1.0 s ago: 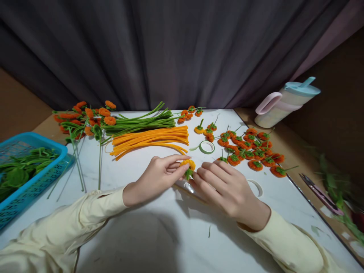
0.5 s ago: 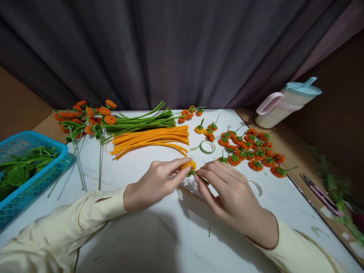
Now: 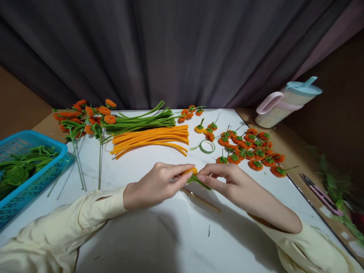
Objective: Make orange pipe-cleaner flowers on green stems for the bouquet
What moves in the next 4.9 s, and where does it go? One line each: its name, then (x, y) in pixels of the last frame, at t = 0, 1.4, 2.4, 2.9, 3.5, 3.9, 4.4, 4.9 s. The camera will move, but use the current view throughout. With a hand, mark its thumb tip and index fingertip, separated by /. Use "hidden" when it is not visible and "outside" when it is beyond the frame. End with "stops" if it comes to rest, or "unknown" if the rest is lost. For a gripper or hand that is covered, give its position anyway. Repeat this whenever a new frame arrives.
yellow-orange pipe-cleaner flower with short green stem: (192, 174) (195, 174) (170, 186) (162, 206) (159, 207) (161, 209) (162, 205) (166, 202)
thin wooden stick: (198, 197) (198, 197) (185, 197) (183, 194) (207, 205) (194, 217) (191, 208) (189, 208)
left hand: (189, 174)/(199, 168) (191, 179)/(199, 173) (170, 186)/(172, 180) (159, 209)/(163, 196) (155, 212)/(161, 196) (158, 210)/(164, 198) (160, 210)/(163, 197) (164, 208)/(166, 198)
right hand: (199, 175)/(196, 185) (213, 182)/(201, 188) (189, 197)/(193, 196) (197, 205)/(189, 198) (199, 202)/(195, 202) (178, 210)/(169, 198) (175, 206)/(170, 197) (176, 202)/(175, 200)

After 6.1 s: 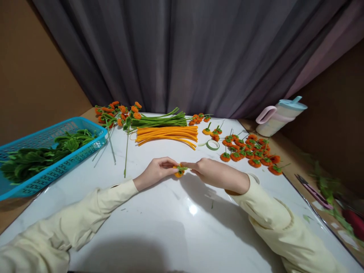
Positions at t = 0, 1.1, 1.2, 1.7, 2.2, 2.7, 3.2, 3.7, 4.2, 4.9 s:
yellow-orange pipe-cleaner flower with short green stem: (180, 171) (178, 168) (177, 167) (176, 158) (175, 156) stops
thin wooden stick: (191, 171) (228, 178) hidden hidden hidden hidden hidden hidden hidden hidden
left hand: (180, 170)/(179, 166) (178, 166)/(178, 163) (178, 164)/(177, 162) (174, 161)/(174, 159) (173, 159)/(172, 155) (174, 160)/(174, 157) (174, 158)/(173, 155) (173, 159)/(171, 156) (173, 159)/(173, 157) (171, 163)/(177, 158)
right hand: (196, 169)/(180, 165) (191, 169)/(185, 167) (191, 168)/(183, 164) (187, 169)/(179, 165) (190, 168)/(177, 154) (185, 167)/(175, 151) (192, 169)/(176, 154) (189, 170)/(175, 157) (185, 168)/(176, 158) (180, 164)/(172, 159)

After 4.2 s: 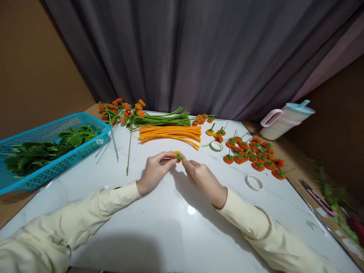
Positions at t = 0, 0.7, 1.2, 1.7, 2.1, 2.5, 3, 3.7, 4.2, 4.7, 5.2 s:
yellow-orange pipe-cleaner flower with short green stem: (177, 157) (178, 155) (177, 154) (177, 155) (178, 159) (186, 181) (189, 190) (194, 188) (190, 183) (192, 191) (194, 188)
thin wooden stick: hidden hidden (215, 184) (213, 182) (206, 172) (200, 178) (205, 185) (211, 180) (200, 170) hidden hidden
left hand: (177, 159)/(177, 157) (174, 163)/(181, 159) (174, 160)/(179, 156) (173, 163)/(181, 159) (178, 159)/(178, 156) (184, 178)/(187, 175) (187, 187)/(190, 184) (192, 187)/(194, 184) (190, 180)/(190, 176) (190, 185)/(190, 183) (191, 187)/(194, 186)
right hand: (188, 168)/(179, 158) (184, 165)/(176, 159) (186, 163)/(178, 156) (187, 165)/(179, 157) (188, 160)/(183, 157) (195, 177)/(187, 181) (198, 182)/(195, 192) (202, 185)/(203, 181) (205, 176)/(202, 177) (200, 187)/(195, 189) (199, 186)/(196, 187)

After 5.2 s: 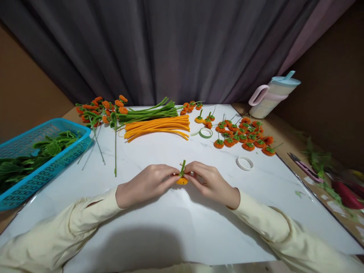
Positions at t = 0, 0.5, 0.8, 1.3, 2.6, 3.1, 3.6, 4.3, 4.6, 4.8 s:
yellow-orange pipe-cleaner flower with short green stem: (182, 178) (180, 176) (183, 180) (184, 181) (181, 175) (179, 171) (180, 172) (182, 178) stops
left hand: (178, 178)/(183, 176) (177, 176)/(182, 176) (177, 178)/(183, 178) (179, 179)/(183, 179) (182, 178)/(181, 170) (181, 175)/(178, 167) (181, 178)/(181, 173) stops
right hand: (187, 175)/(184, 177) (188, 174)/(182, 174) (191, 175)/(182, 177) (190, 176)/(186, 177) (191, 181)/(185, 178) (187, 177)/(188, 178) (185, 177)/(182, 173) (204, 176)/(188, 182) (196, 172)/(185, 173) (195, 173)/(185, 175)

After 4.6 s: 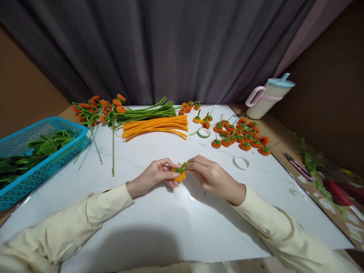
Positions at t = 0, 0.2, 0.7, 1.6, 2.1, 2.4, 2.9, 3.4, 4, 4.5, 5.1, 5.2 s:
yellow-orange pipe-cleaner flower with short green stem: (180, 174) (180, 175) (181, 179) (180, 178) (175, 168) (177, 154) (179, 151) stops
thin wooden stick: (182, 165) (182, 165) (184, 166) (181, 165) (186, 161) (190, 159) (195, 155) stops
left hand: (180, 175)/(179, 170) (180, 176)/(179, 171) (181, 179)/(177, 176) (181, 177)/(177, 173) (174, 166)/(173, 163) (176, 151)/(175, 150) (178, 147)/(177, 148) stops
right hand: (194, 171)/(183, 172) (193, 172)/(183, 174) (195, 172)/(187, 177) (189, 173)/(183, 177) (185, 162)/(179, 165) (182, 150)/(181, 155) (183, 143)/(184, 152) (184, 143)/(185, 152) (182, 139)/(188, 151) stops

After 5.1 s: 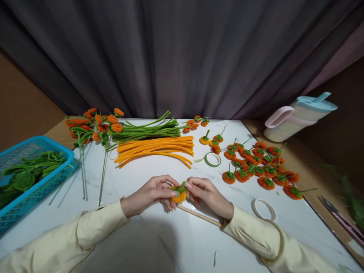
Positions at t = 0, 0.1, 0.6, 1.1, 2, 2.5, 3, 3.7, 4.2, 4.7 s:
yellow-orange pipe-cleaner flower with short green stem: (180, 194) (180, 194) (180, 194) (176, 184) (174, 183) (176, 188) (177, 194) stops
thin wooden stick: (199, 215) (199, 215) (199, 215) (199, 215) (197, 188) (195, 187) (215, 195) hidden hidden hidden
left hand: (178, 193)/(178, 188) (178, 193)/(178, 188) (177, 193)/(179, 187) (174, 184)/(174, 180) (175, 185)/(177, 176) (176, 188)/(177, 182) (178, 191)/(178, 189) stops
right hand: (186, 183)/(191, 196) (185, 183)/(192, 198) (185, 184)/(191, 198) (186, 190)/(195, 201) (202, 193)/(198, 195) (196, 188)/(186, 177) (206, 199)/(185, 192) (210, 209)/(181, 195) (208, 211)/(184, 200) (203, 207)/(185, 200)

